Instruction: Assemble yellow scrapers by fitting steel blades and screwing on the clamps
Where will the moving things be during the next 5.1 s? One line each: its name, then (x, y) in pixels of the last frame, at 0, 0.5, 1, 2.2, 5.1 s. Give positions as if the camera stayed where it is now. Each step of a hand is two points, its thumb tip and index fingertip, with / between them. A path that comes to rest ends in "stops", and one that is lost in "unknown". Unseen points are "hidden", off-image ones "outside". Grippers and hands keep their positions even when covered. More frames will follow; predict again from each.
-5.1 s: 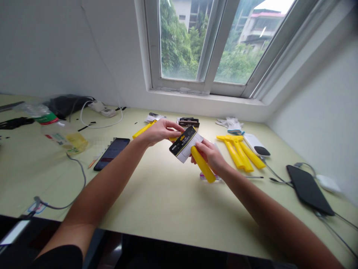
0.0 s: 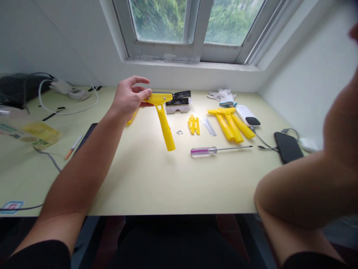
yellow scraper: (164, 120) (163, 121) (167, 129) (166, 149) (165, 153)
screwdriver with clear purple handle: (215, 150) (215, 150) (215, 150) (210, 136) hidden
steel scraper blade: (160, 93) (160, 94) (170, 102) (185, 136) (187, 155)
left hand: (153, 91)/(150, 84) (152, 92)/(149, 85) (158, 96)/(157, 92) (170, 143)/(172, 132) unknown

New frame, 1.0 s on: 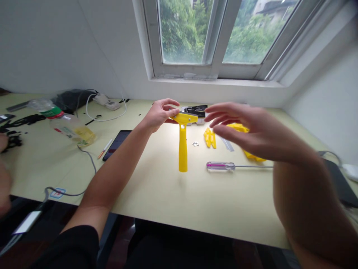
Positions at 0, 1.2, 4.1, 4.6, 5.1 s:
yellow scraper: (183, 139) (180, 159) (179, 163) (186, 164) (181, 162)
screwdriver with clear purple handle: (234, 167) (231, 152) hidden (228, 132) (225, 134)
steel scraper blade: (187, 114) (200, 148) (200, 167) stops
left hand: (181, 111)/(180, 107) (189, 154)/(190, 143) unknown
right hand: (217, 127)/(210, 111) (229, 158)/(226, 156) unknown

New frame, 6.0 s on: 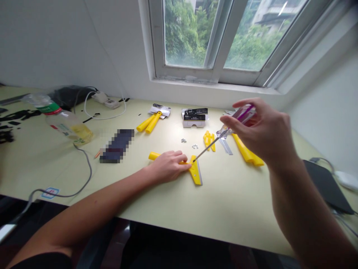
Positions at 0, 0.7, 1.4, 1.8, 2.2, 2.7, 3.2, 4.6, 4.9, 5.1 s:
yellow scraper: (180, 164) (180, 164) (185, 164) (184, 166) (184, 166) (183, 167) (183, 167) (199, 167) (194, 167) (190, 169)
screwdriver with clear purple handle: (224, 132) (222, 133) (220, 135) (221, 135) (214, 130) (213, 130) (207, 131) hidden hidden (204, 128)
steel scraper blade: (199, 171) (199, 172) (201, 171) (203, 170) (203, 170) (201, 171) (202, 170) (212, 173) (209, 173) (205, 174)
left hand: (187, 169)/(190, 167) (188, 170)/(190, 169) (198, 160)/(200, 154) (201, 158)/(203, 160) (198, 157)/(204, 159) (199, 157)/(203, 158) (201, 159)/(196, 159) (195, 158)/(200, 160) (198, 159)/(200, 158) (196, 156)/(204, 157)

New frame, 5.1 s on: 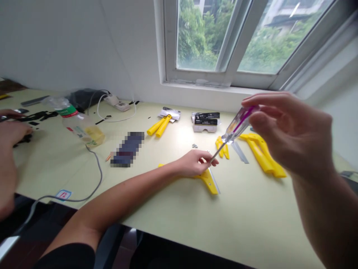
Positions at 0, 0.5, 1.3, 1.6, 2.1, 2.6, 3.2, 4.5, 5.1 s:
screwdriver with clear purple handle: (229, 137) (244, 136) (274, 142) (306, 136) (316, 156) (275, 167) (280, 168) (264, 158) (273, 160)
left hand: (211, 164)/(220, 165) (217, 168)/(213, 167) (204, 180)/(205, 172) (202, 182)/(207, 171) (198, 178)/(207, 176) (198, 179)/(206, 178) stops
right hand: (251, 116)/(246, 104) (244, 115)/(251, 96) (267, 124)/(260, 113) (302, 113)/(303, 99) (342, 95)/(328, 119) (307, 111)/(295, 136) (324, 110)/(289, 133) (259, 128)/(255, 131) (279, 143)/(274, 123)

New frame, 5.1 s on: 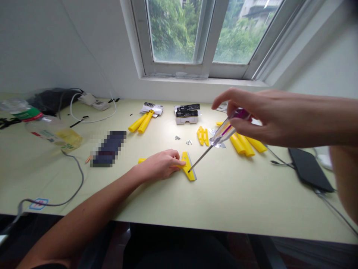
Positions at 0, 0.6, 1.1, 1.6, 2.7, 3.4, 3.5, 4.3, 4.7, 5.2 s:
yellow scraper: (178, 164) (178, 164) (177, 164) (177, 163) (168, 155) (173, 158) stops
screwdriver with clear purple handle: (218, 137) (223, 139) (215, 136) (225, 133) (222, 171) stops
steel scraper blade: (192, 167) (193, 165) (192, 165) (192, 165) (185, 155) (194, 152) (201, 143) hidden hidden hidden
left hand: (180, 168)/(188, 167) (180, 168)/(188, 166) (179, 168)/(188, 165) (180, 168)/(187, 166) (170, 159)/(179, 155) (174, 162)/(183, 158) (174, 162)/(183, 157) (176, 161)/(184, 157) stops
right hand: (230, 124)/(226, 107) (219, 117)/(216, 101) (219, 125)/(218, 117) (242, 125)/(238, 108) (226, 155)/(226, 155) (195, 146)/(192, 136) (202, 139)/(200, 130) (184, 148)/(183, 148) (185, 146)/(179, 143) (183, 145)/(179, 139)

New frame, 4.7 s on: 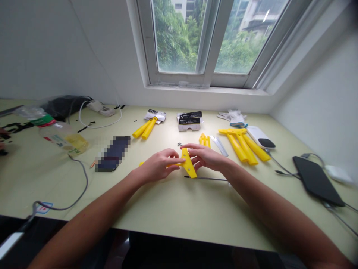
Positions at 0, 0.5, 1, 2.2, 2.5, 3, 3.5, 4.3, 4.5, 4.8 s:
yellow scraper: (176, 164) (176, 163) (171, 159) (176, 166) (176, 167) (174, 167) (174, 168) (172, 173) stops
screwdriver with clear purple handle: (220, 179) (220, 179) (224, 178) (241, 162) (240, 163) (214, 150) (198, 146) (174, 153) (183, 153) (193, 154)
left hand: (178, 167)/(186, 163) (177, 166)/(186, 163) (173, 161)/(182, 156) (178, 170)/(188, 169) (178, 171)/(188, 170) (178, 171)/(185, 172) (179, 170)/(186, 168) (203, 160)/(201, 141) (211, 165)/(204, 140) (209, 162)/(212, 154)
right hand: (187, 153)/(181, 150) (186, 152)/(181, 146) (213, 180)/(210, 177) (210, 169)/(218, 176) (211, 169)/(217, 176) (192, 173)/(192, 171) (189, 173)/(193, 171) (195, 189)/(194, 167) (201, 136)/(203, 117) (215, 133)/(197, 120)

